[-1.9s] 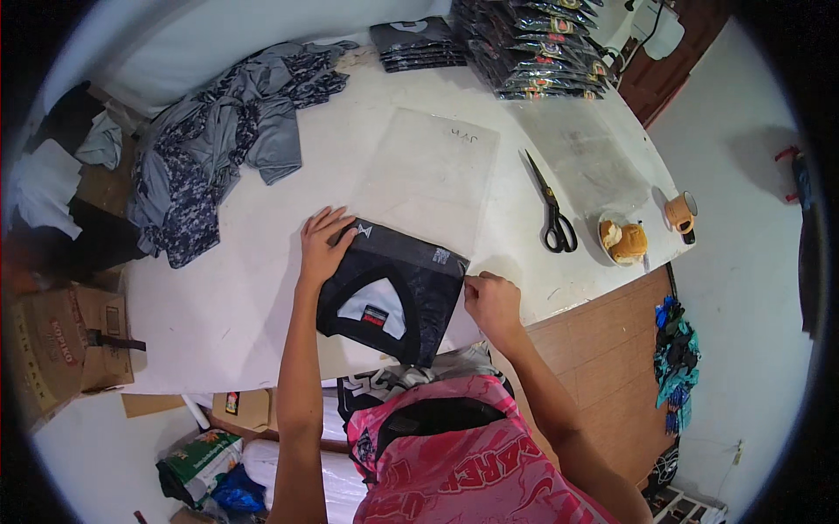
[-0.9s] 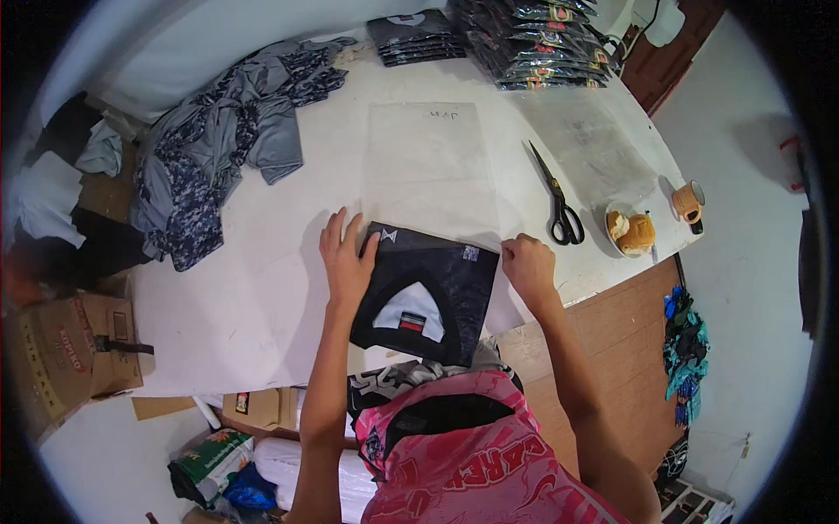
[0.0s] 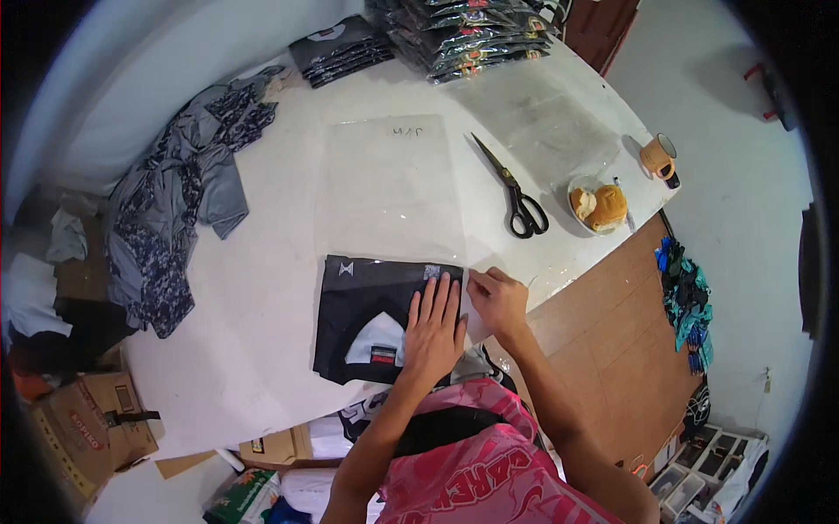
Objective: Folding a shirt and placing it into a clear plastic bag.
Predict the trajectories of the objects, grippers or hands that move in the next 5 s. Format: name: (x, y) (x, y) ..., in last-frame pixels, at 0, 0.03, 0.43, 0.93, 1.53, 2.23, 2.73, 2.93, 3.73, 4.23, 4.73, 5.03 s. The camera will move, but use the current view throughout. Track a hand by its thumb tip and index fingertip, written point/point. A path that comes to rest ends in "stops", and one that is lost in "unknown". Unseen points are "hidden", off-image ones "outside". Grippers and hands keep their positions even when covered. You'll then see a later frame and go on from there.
folded black printed shirt: (387, 320) (388, 319) (388, 315) (394, 313) (388, 322) (392, 329) (389, 328) (389, 328) (364, 330) (365, 332) stops
clear plastic bag: (392, 198) (394, 197) (396, 199) (391, 197) (398, 202) (393, 203) (396, 204) (392, 205) (336, 214) (336, 212) (343, 213) (347, 222)
left hand: (463, 321)/(455, 284) (463, 321)/(454, 284) (462, 322)/(452, 280) (379, 309)/(389, 281) (340, 286)/(348, 267) (338, 300)/(346, 280) (314, 244)/(317, 243) (325, 247)/(327, 252) (287, 270)/(295, 270) (286, 275)/(293, 277) (288, 272)/(294, 275) (286, 283)/(292, 282)
right hand: (473, 281)/(472, 271) (473, 282)/(472, 273) (470, 294)/(468, 285) (477, 291)/(476, 267) (472, 304)/(467, 289) (481, 288)/(481, 277) (474, 269)/(477, 256) (475, 281)/(481, 274) (425, 292)/(431, 286) (433, 285)/(430, 276) (434, 290)/(431, 281) (438, 302)/(433, 295)

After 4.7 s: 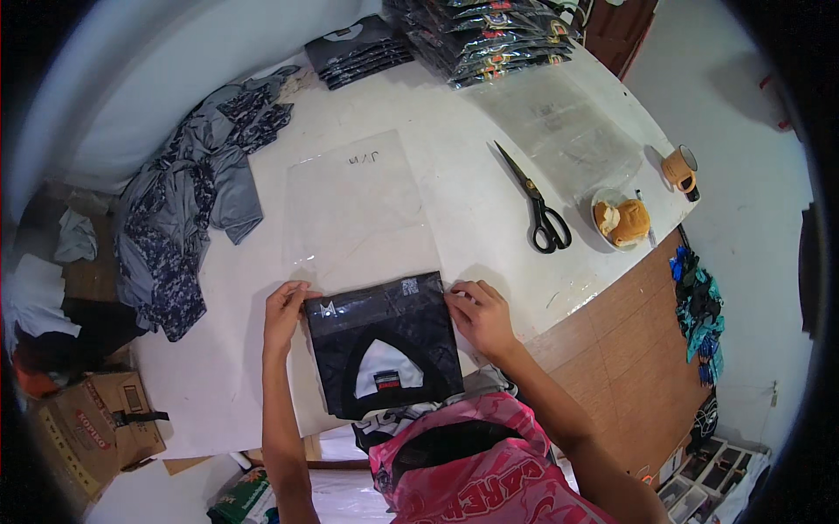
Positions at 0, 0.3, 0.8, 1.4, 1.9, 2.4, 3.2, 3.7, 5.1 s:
folded black printed shirt: (383, 347) (382, 352) (385, 345) (377, 300) (362, 254) (366, 256) (349, 228) (352, 230) (313, 213)
clear plastic bag: (361, 224) (365, 233) (365, 232) (352, 219) (356, 236) (365, 242) (366, 261) (369, 259) (326, 239)
left hand: (303, 283)/(310, 286) (301, 294)/(307, 292) (327, 338)/(326, 310) (315, 323)/(318, 297) (324, 344)/(321, 321) (332, 334)/(326, 305) (342, 356)/(334, 337) (308, 327)/(312, 305) (247, 335)/(259, 326)
right hand: (453, 306)/(450, 296) (456, 318)/(452, 311) (458, 310)/(439, 295) (459, 274)/(438, 260) (464, 290)/(446, 273) (442, 290)/(425, 270) (455, 283)/(456, 262) (449, 258)/(434, 244) (449, 244)/(438, 235)

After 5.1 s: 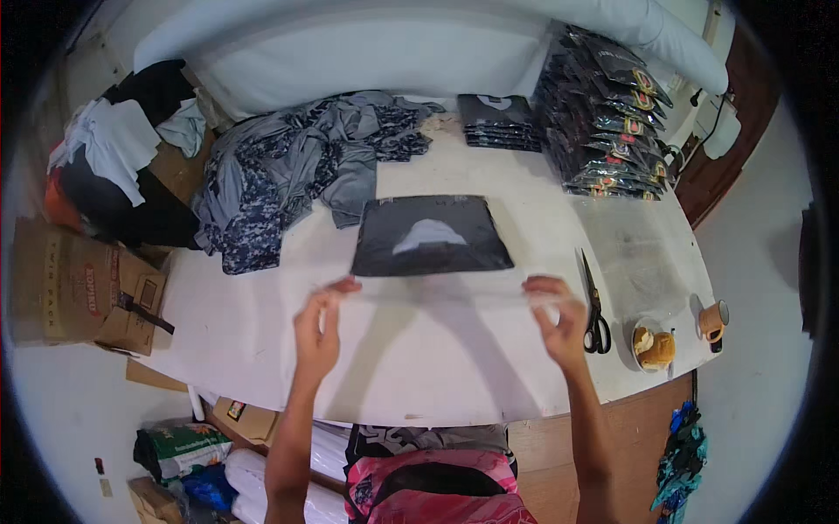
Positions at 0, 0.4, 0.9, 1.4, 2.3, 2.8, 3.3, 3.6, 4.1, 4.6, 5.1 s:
folded black printed shirt: (430, 234) (422, 261) (420, 265) (419, 264) (419, 264) (419, 264) (425, 261) (423, 263) (422, 261) (444, 287) (447, 360)
clear plastic bag: (434, 259) (426, 303) (425, 309) (424, 305) (422, 305) (421, 305) (429, 301) (426, 310) (429, 309) (445, 278) (448, 315)
left hand: (332, 299)/(346, 298) (377, 401)/(376, 387) (377, 388)/(363, 375) (421, 420)/(422, 398) (443, 365)/(440, 333) (455, 319)/(431, 288) (418, 332)/(419, 304) (384, 301)/(376, 274) (370, 323)/(383, 302) (370, 289)/(381, 282) (391, 284)/(391, 286)
right hand: (531, 307)/(527, 295) (498, 375)/(495, 347) (485, 373)/(486, 375) (465, 380)/(453, 383) (452, 380)/(449, 373) (451, 382)/(446, 372) (443, 311)/(438, 301) (473, 285)/(469, 270) (492, 309)/(482, 292) (521, 265)/(510, 265) (500, 290)/(497, 292)

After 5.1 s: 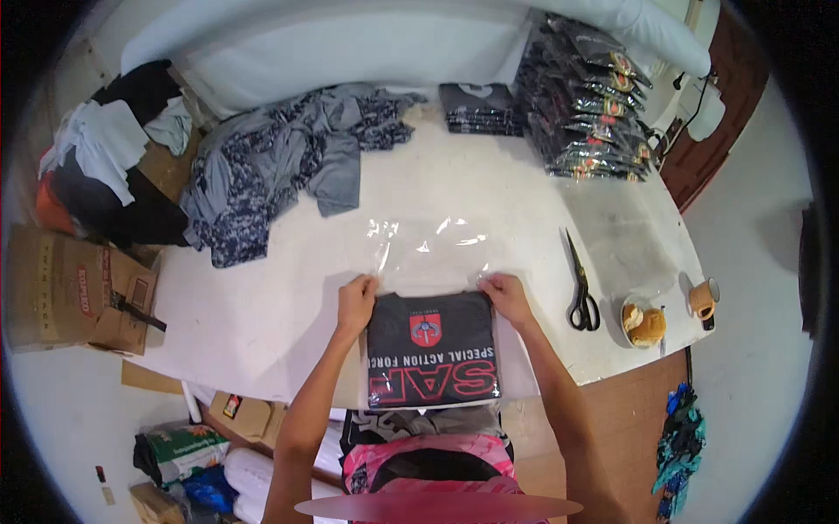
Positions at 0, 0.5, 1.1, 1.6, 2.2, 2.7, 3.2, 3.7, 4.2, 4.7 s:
clear plastic bag: (431, 305) (431, 312) (424, 313) (421, 310) (421, 310) (419, 308) (420, 306) (418, 311) (421, 311) (430, 346)
left hand: (374, 276)/(374, 279) (368, 301)/(356, 287) (359, 301)/(349, 290) (363, 296)/(354, 287) (368, 293)/(356, 266) (371, 298)/(362, 271) (366, 292)/(363, 277) (369, 296)/(373, 283) (370, 306)/(377, 295) (366, 328)/(380, 311)
right hand: (481, 278)/(478, 280) (658, 460)/(688, 412) (500, 269)/(512, 256) (480, 275)/(481, 281) (474, 286)/(475, 285) (469, 289)/(470, 285) (470, 293)/(471, 287) (462, 294)/(462, 287) (466, 300)/(464, 293) (474, 300)/(470, 296)

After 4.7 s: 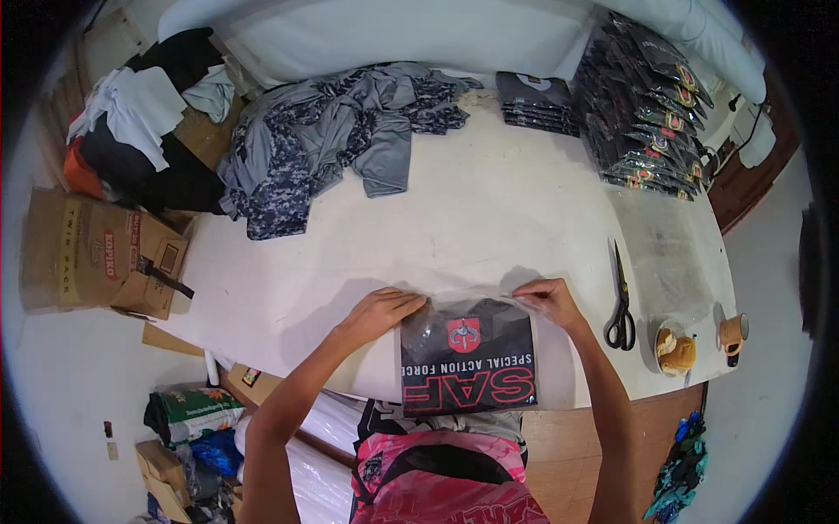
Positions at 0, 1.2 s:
folded black printed shirt: (468, 358) (459, 335)
clear plastic bag: (468, 341) (463, 294)
left hand: (406, 314)/(423, 299) (404, 267)/(405, 261)
right hand: (520, 299)/(516, 295) (528, 285)/(527, 282)

